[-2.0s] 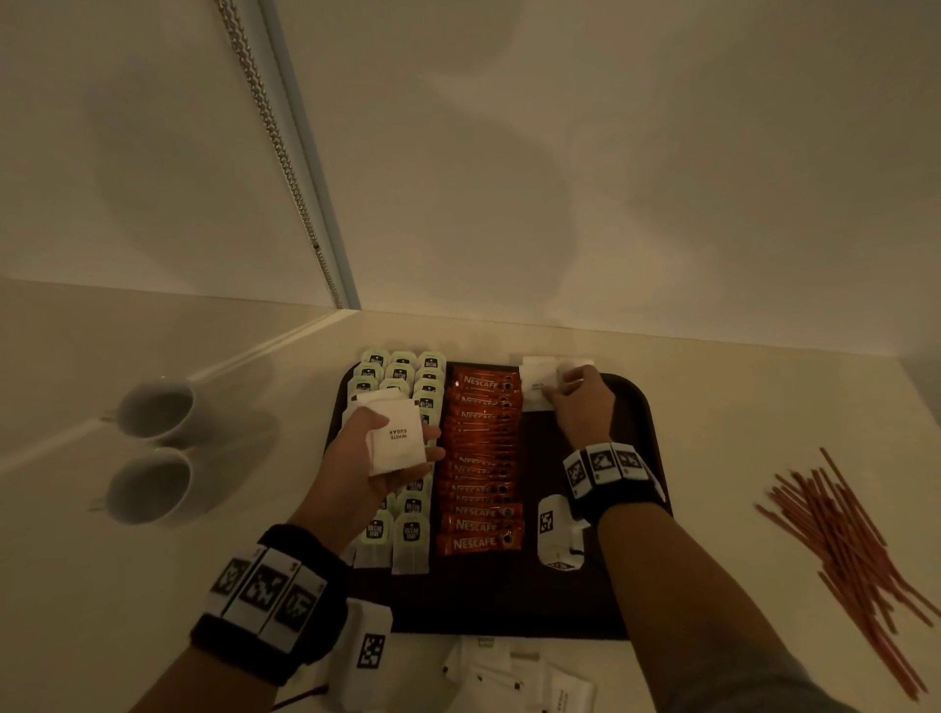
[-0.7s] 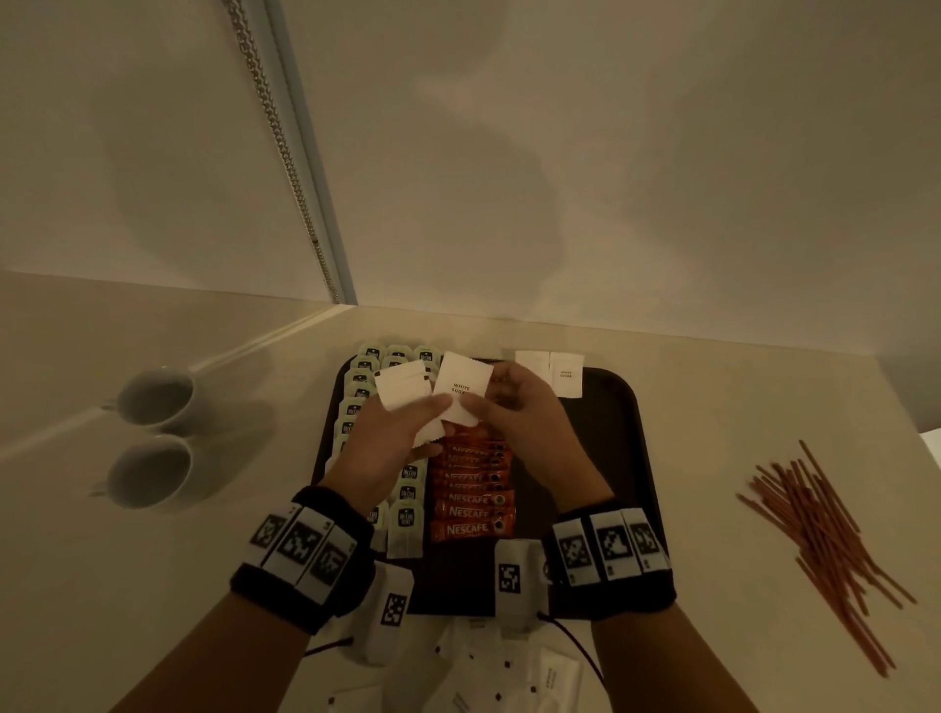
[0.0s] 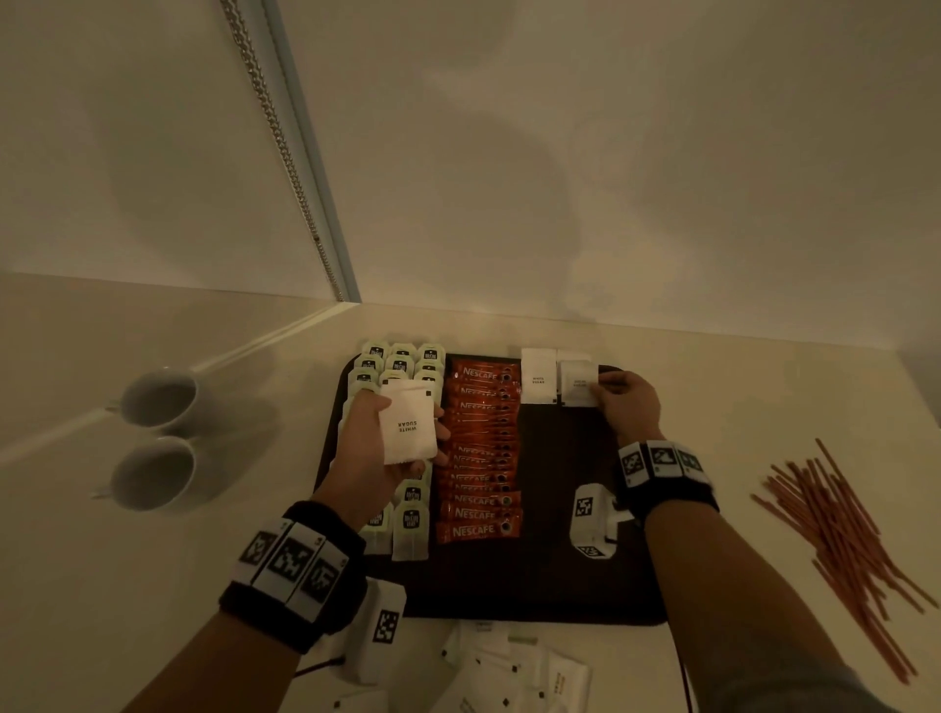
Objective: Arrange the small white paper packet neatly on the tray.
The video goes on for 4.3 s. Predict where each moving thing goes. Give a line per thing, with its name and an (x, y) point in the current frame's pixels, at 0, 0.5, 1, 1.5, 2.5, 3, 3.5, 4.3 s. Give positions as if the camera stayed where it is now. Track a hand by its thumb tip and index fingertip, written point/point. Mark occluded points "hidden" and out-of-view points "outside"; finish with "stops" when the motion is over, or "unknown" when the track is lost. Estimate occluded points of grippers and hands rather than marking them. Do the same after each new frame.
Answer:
small stack of white sugar packets: (407, 422) (410, 408) (403, 386) (409, 399) hidden hidden hidden hidden
white sugar packet: hidden hidden (451, 408) (452, 391) (541, 390) stops
white sugar packet: hidden hidden hidden hidden (396, 421) (403, 418) (441, 400) (578, 392)
left hand: (390, 399)/(441, 414) (388, 387)/(432, 382) (424, 397)/(432, 375) (460, 410)/(457, 391) (378, 394)/(416, 397) (397, 407)/(422, 399) (433, 385)/(438, 380) (281, 555)/(302, 556)
right hand: (591, 384)/(599, 380) (586, 376)/(605, 375) (466, 400)/(473, 385) (461, 396)/(474, 360) (551, 390)/(563, 385) (530, 369)/(545, 372) (461, 403)/(464, 403) (589, 396)/(591, 393)

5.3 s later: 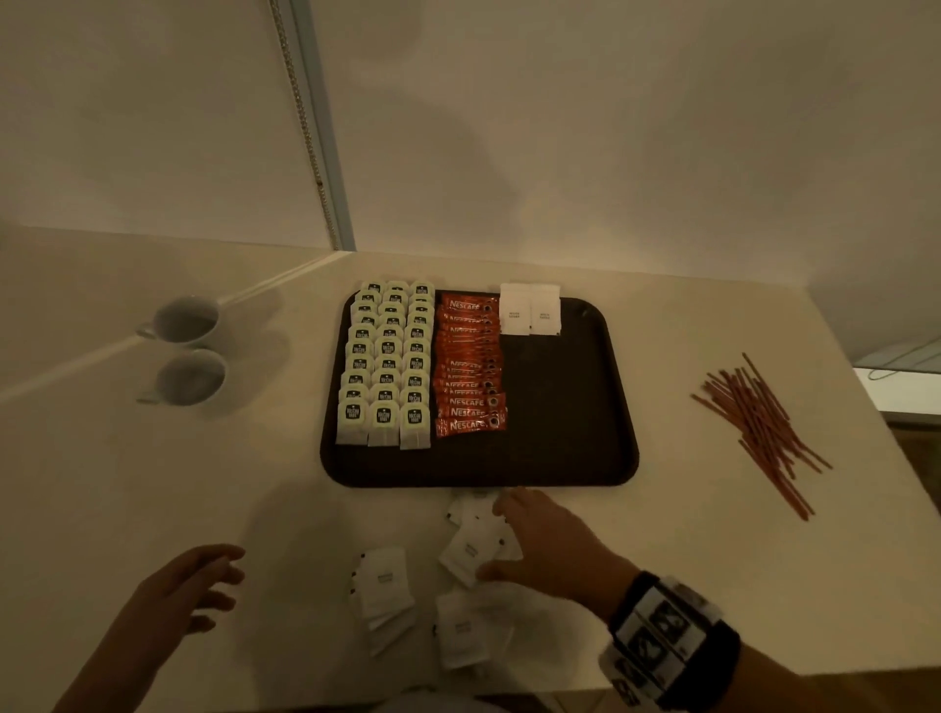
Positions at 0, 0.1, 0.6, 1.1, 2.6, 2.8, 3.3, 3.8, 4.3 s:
stack of white sugar packets: (476, 545) (476, 545) (483, 540) (536, 502) (435, 299) (429, 296) (417, 313) (414, 306) (407, 302)
white sugar packet: hidden hidden hidden hidden (488, 287) (488, 304) (533, 325) (518, 313) (515, 292)
left hand: (222, 566)/(244, 566) (216, 580)/(238, 579) (182, 609)/(205, 608) (193, 572)/(215, 572) (470, 308)/(470, 281) (459, 306)/(462, 279) (410, 298)/(440, 284) (410, 304)/(423, 276) (429, 306)/(423, 278)
right hand: (474, 570)/(489, 505) (451, 571)/(492, 495) (466, 560)/(508, 491) (521, 519)/(534, 492) (494, 297)/(514, 272) (490, 321)/(498, 314) (544, 343)/(547, 338) (528, 330)/(533, 325) (497, 284)/(503, 289)

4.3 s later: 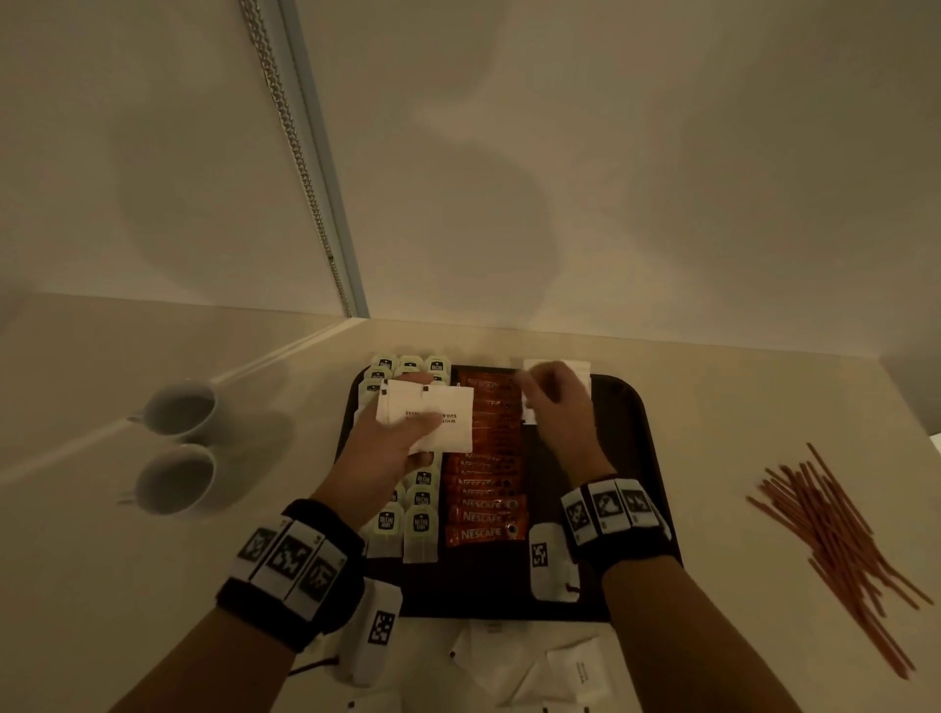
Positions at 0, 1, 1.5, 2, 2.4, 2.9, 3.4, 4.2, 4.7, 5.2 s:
stack of white sugar packets: (412, 410) (433, 425) (424, 417) (432, 417) (423, 416) (416, 412) (414, 407) (412, 407) (394, 401) hidden
white sugar packet: (453, 419) (545, 416) (576, 407) (574, 402) (574, 402) (574, 402) (574, 402) (574, 402) (574, 402) hidden
white sugar packet: hidden hidden hidden hidden (470, 410) (485, 431) (545, 411) hidden hidden (539, 404)
white sugar packet: hidden hidden hidden hidden hidden hidden hidden (451, 410) (452, 409) (586, 413)
left hand: (438, 411)/(432, 380) (427, 406)/(451, 401) (419, 410)/(428, 395) (430, 407)/(434, 393) (465, 425)/(451, 398) (428, 390)/(428, 384) (402, 405)/(410, 384) (434, 407)/(435, 393) (429, 397)/(420, 381) (394, 401)/(401, 377)
right hand: (518, 376)/(525, 379) (555, 418)/(548, 404) (587, 407)/(592, 405) (558, 375)/(568, 381) (481, 386)/(479, 387) (506, 426)/(498, 423) (559, 412)/(563, 407) (461, 382)/(461, 371) (460, 402)/(459, 398) (599, 416)/(597, 412)

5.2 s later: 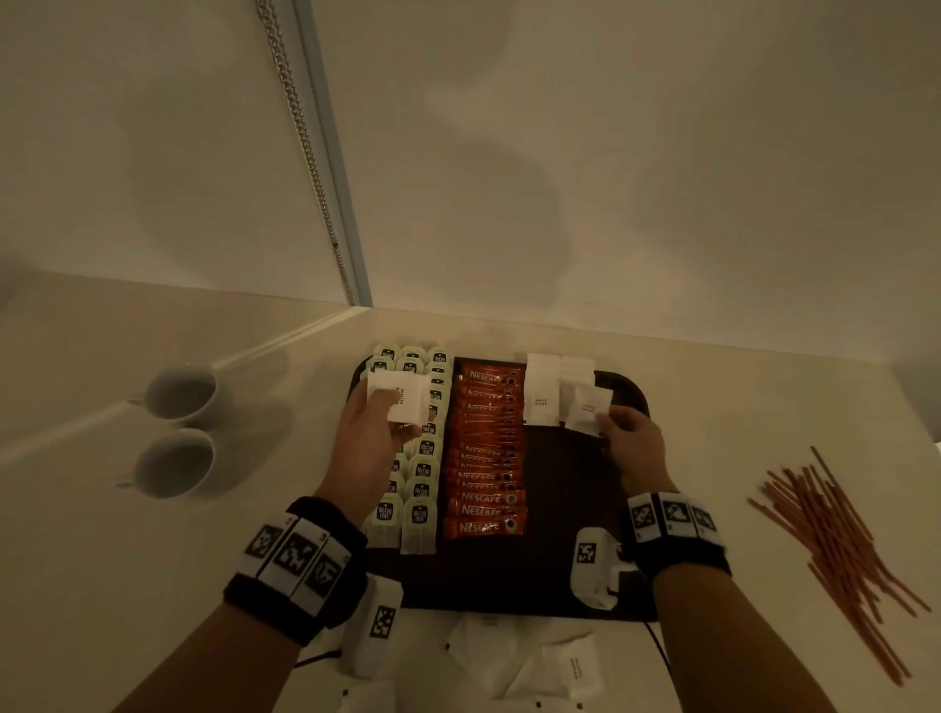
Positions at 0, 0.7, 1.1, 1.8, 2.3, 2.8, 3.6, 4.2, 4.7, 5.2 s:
white sugar packet: (398, 397) (408, 399) (441, 404) (561, 418) (543, 411) stops
fanned bunch of white sugar packets: hidden hidden hidden hidden hidden outside outside (513, 526) (431, 468) (432, 455)
left hand: (396, 391)/(404, 367) (405, 394)/(412, 374) (439, 404)/(444, 393) (384, 473)/(402, 470) (236, 600)/(257, 594) (183, 640)/(212, 631) outside (359, 603)/(397, 501) (417, 406)/(468, 404) (438, 402)/(464, 386)
right hand: (601, 413)/(599, 409) (582, 396)/(594, 397) (464, 415)/(467, 411) (579, 419)/(578, 408) (562, 412)/(576, 399) (527, 535)/(528, 523) outside/(565, 668) (509, 508)/(541, 425) (415, 464)/(446, 367) (455, 411)/(453, 397)

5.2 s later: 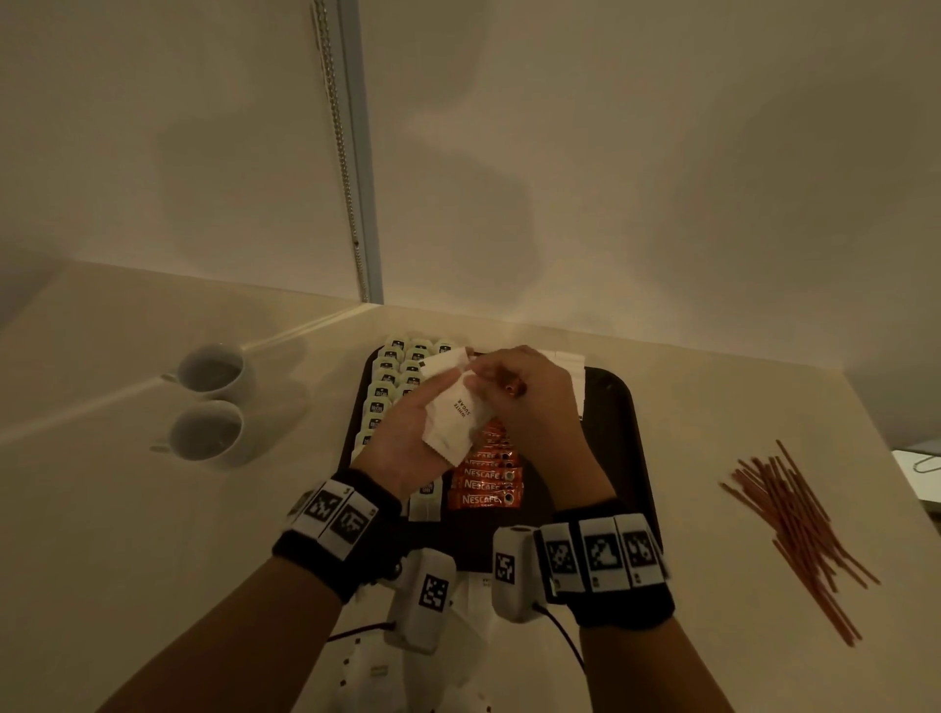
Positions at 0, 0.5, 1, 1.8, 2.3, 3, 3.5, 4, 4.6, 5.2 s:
fanned bunch of white sugar packets: (453, 407) (439, 393) (427, 390) (433, 373) (444, 379) (437, 380) (426, 389) (424, 392) (432, 383) (446, 390)
white sugar packet: hidden (477, 372) (571, 416) (570, 401) (574, 394) (574, 394) (574, 394) (574, 394) (574, 394) hidden
white sugar packet: hidden hidden hidden hidden (472, 387) (481, 385) (554, 410) (538, 407) hidden hidden
white sugar packet: hidden hidden hidden hidden hidden hidden hidden hidden (457, 376) (499, 390)
left hand: (455, 371)/(477, 359) (466, 375)/(464, 348) (430, 380)/(440, 363) (434, 374)/(443, 354) (470, 392)/(464, 365) (454, 383)/(445, 360) (432, 382)/(425, 360) (419, 384)/(428, 369) (450, 390)/(448, 365) (476, 396)/(468, 378)
right hand: (470, 378)/(468, 366) (493, 385)/(497, 368) (586, 425)/(583, 417) (584, 404)/(591, 407) (469, 364)/(471, 355) (496, 384)/(490, 371) (564, 417)/(567, 414) (552, 412)/(558, 409) (467, 383)/(471, 386) (487, 389)/(476, 376)

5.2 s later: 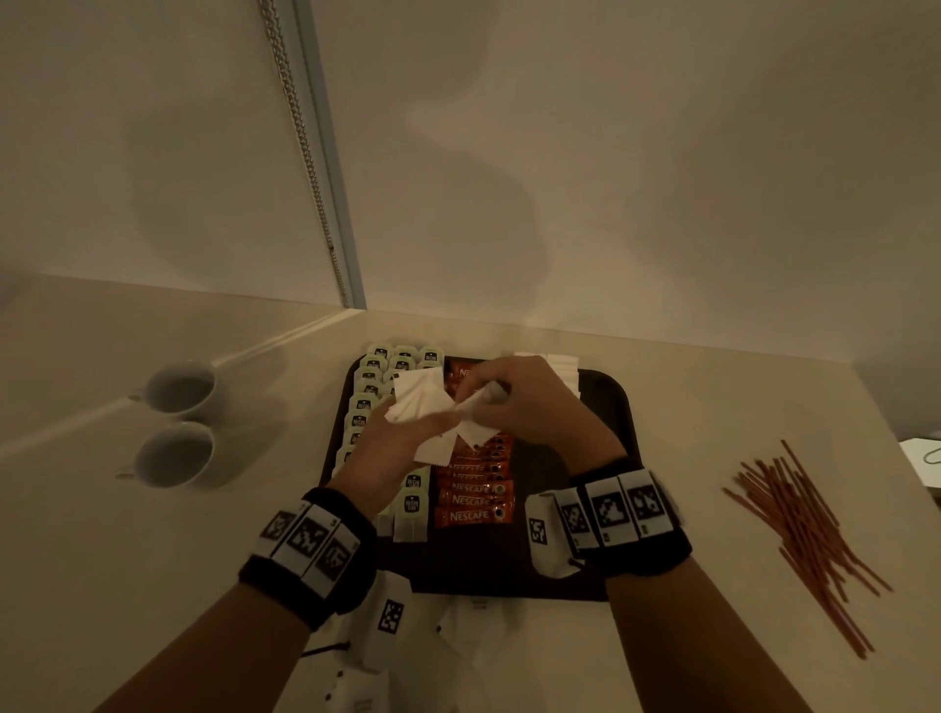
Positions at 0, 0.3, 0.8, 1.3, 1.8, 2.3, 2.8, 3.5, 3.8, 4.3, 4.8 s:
fanned bunch of white sugar packets: (422, 410) (415, 407) (412, 414) (416, 405) (406, 390) (412, 403) (405, 410) (406, 401) stops
white sugar packet: (479, 409) (461, 389) (571, 425) (566, 415) stops
white sugar packet: hidden hidden hidden hidden (449, 407) (468, 411) (523, 419) (532, 422) hidden hidden hidden
left hand: (457, 413)/(449, 393) (449, 408)/(443, 382) (413, 403)/(416, 379) (412, 396)/(414, 379) (427, 394)/(421, 371) (447, 411)/(440, 389) (405, 409)/(412, 387) (400, 402)/(404, 378) (413, 404)/(415, 382) (409, 395)/(412, 377) (425, 406)/(421, 380)
right hand: (469, 405)/(457, 392) (467, 389)/(475, 368) (584, 430)/(584, 424) (580, 421)/(585, 419) (457, 415)/(465, 422) (472, 395)/(475, 379) (539, 427)/(539, 416) (548, 424)/(553, 419) (501, 389)/(508, 391) (470, 409)/(460, 400) (458, 413)/(458, 412)

